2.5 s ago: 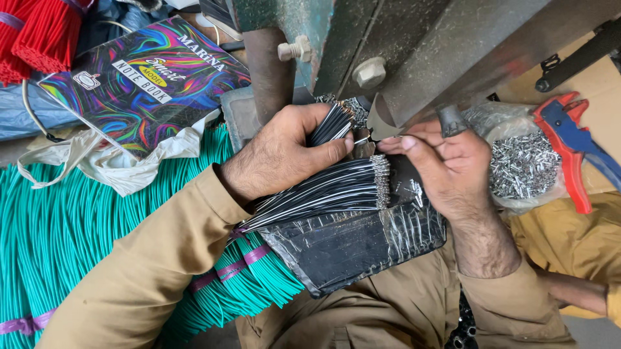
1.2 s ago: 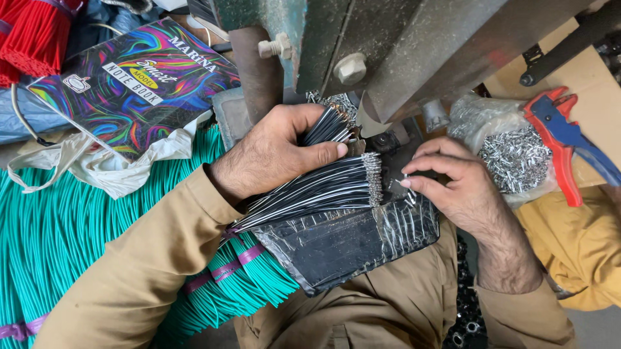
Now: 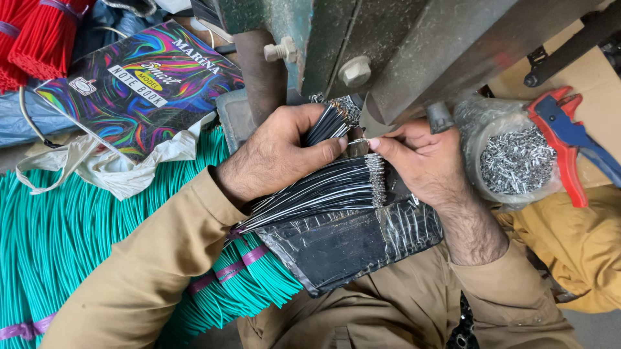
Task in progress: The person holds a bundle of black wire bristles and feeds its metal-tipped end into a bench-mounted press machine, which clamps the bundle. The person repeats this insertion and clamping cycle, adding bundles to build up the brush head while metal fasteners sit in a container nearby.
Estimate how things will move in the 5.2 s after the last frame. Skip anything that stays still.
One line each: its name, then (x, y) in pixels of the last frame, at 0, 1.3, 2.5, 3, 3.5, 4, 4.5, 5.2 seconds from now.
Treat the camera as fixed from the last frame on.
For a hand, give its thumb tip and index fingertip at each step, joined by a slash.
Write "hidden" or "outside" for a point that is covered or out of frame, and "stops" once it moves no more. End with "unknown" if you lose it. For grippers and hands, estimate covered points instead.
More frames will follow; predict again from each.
right hand: (376, 144)/(375, 138) (376, 139)/(374, 130) (412, 164)/(413, 158) (377, 140)/(373, 131) (387, 156)/(383, 148) (419, 174)/(420, 168) (378, 139)/(377, 133) (374, 142)/(374, 135)

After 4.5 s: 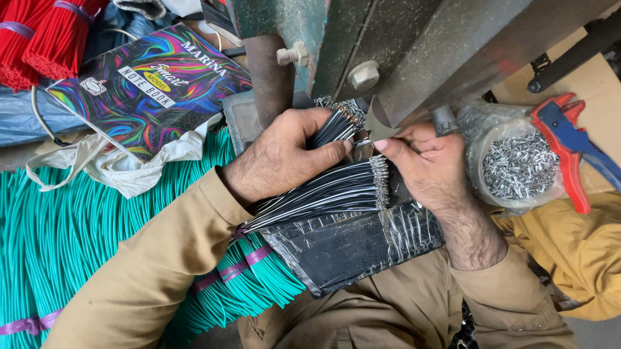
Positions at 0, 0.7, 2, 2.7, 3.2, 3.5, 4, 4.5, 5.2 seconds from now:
left hand: (346, 149)/(348, 143) (344, 155)/(344, 149) (343, 151)/(343, 145) (346, 150)/(350, 144) (349, 152)/(349, 147) (348, 152)/(350, 145) (349, 153)/(350, 144) (345, 151)/(348, 143) (349, 170)/(346, 160)
right hand: (382, 142)/(381, 136) (377, 145)/(377, 138) (390, 122)/(390, 110) (419, 190)/(425, 181) (413, 139)/(403, 137) (425, 160)/(421, 151) (417, 161)/(420, 153) (390, 145)/(391, 141) (389, 147)/(391, 138)

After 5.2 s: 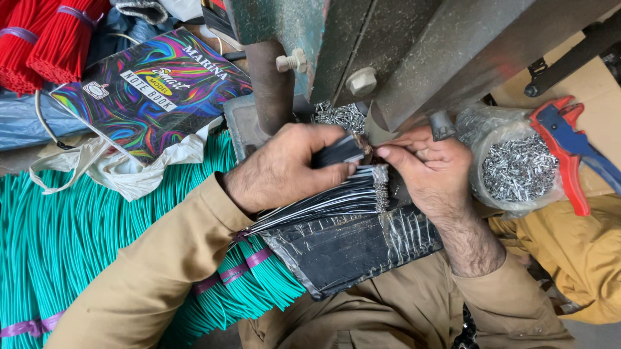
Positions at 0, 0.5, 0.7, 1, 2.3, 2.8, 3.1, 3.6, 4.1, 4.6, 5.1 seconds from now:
bundle of black and white wires: (325, 197) (345, 210) (345, 218) (349, 224) (354, 225) (316, 193) stops
left hand: (349, 172)/(346, 162) (351, 255)/(359, 232) (347, 266)/(353, 248) (345, 291)/(357, 283) (349, 275)/(354, 260) (342, 145)/(341, 145) (346, 151)/(344, 152) (345, 154)/(346, 153) (344, 155)/(345, 154) (340, 157)/(342, 155) (348, 161)/(348, 158)
right hand: (389, 149)/(391, 140) (404, 159)/(405, 149) (399, 171)/(398, 163) (389, 184)/(387, 174) (376, 185)/(376, 174) (414, 185)/(411, 176) (406, 157)/(405, 151) (391, 147)/(386, 148) (377, 151)/(377, 148) (376, 151)/(377, 149) (411, 188)/(407, 178)

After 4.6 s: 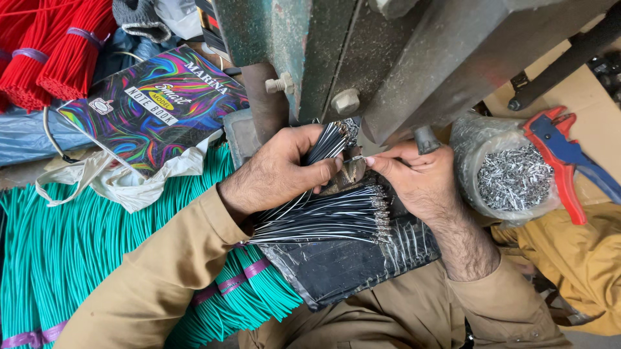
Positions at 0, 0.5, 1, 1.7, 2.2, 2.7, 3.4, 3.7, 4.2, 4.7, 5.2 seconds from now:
right hand: (374, 162)/(375, 160) (409, 197)/(404, 187) (412, 195)/(405, 184) (381, 161)/(378, 152) (375, 166)/(374, 160) (416, 197)/(416, 187) (376, 160)/(377, 157) (375, 165)/(375, 160) (399, 198)/(398, 189) (386, 162)/(381, 160) (376, 161)/(376, 155)

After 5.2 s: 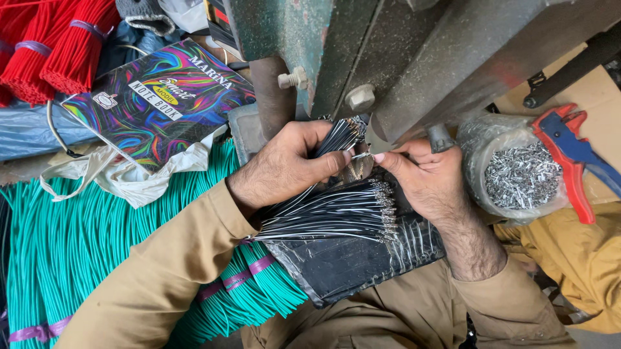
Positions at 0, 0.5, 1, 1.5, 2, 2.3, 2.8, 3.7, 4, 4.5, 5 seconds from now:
bundle of black and white wires: (318, 202) (317, 201) (318, 202) (325, 208) (335, 220) (328, 218) (323, 212) (317, 209) stops
pinch of small silver terminals: hidden hidden hidden (505, 164) (443, 193) (414, 205) stops
left hand: (349, 159)/(349, 158) (343, 161)/(342, 162) (351, 162)/(340, 161) (349, 186)/(347, 174) (349, 220)/(353, 199) (369, 190)/(357, 175) (357, 180)/(354, 178) (347, 159)/(348, 160) (345, 163)/(347, 162) (348, 170)/(346, 159) (348, 165)/(351, 162)
right hand: (381, 157)/(381, 152) (377, 163)/(376, 156) (494, 165)/(496, 151) (512, 166)/(505, 157) (452, 198)/(443, 188) (416, 206)/(405, 196) (432, 205)/(425, 192) (384, 156)/(380, 146) (378, 159)/(380, 157) (387, 172)/(383, 162) (413, 192)/(411, 179)

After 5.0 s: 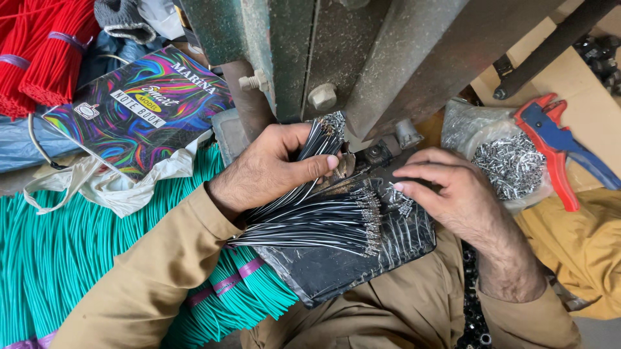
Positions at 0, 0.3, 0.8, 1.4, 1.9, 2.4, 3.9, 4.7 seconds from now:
left hand: (335, 164)/(338, 162) (334, 164)/(336, 163) (335, 160)/(335, 158) (333, 158)/(334, 153) (332, 156)/(336, 148) (335, 160)/(335, 156) stops
right hand: (403, 188)/(400, 175) (401, 188)/(400, 177) (408, 163)/(402, 155) (369, 155)/(364, 150) (372, 149)/(368, 149) (364, 153)/(363, 152) (411, 166)/(406, 156) (367, 153)/(366, 152)

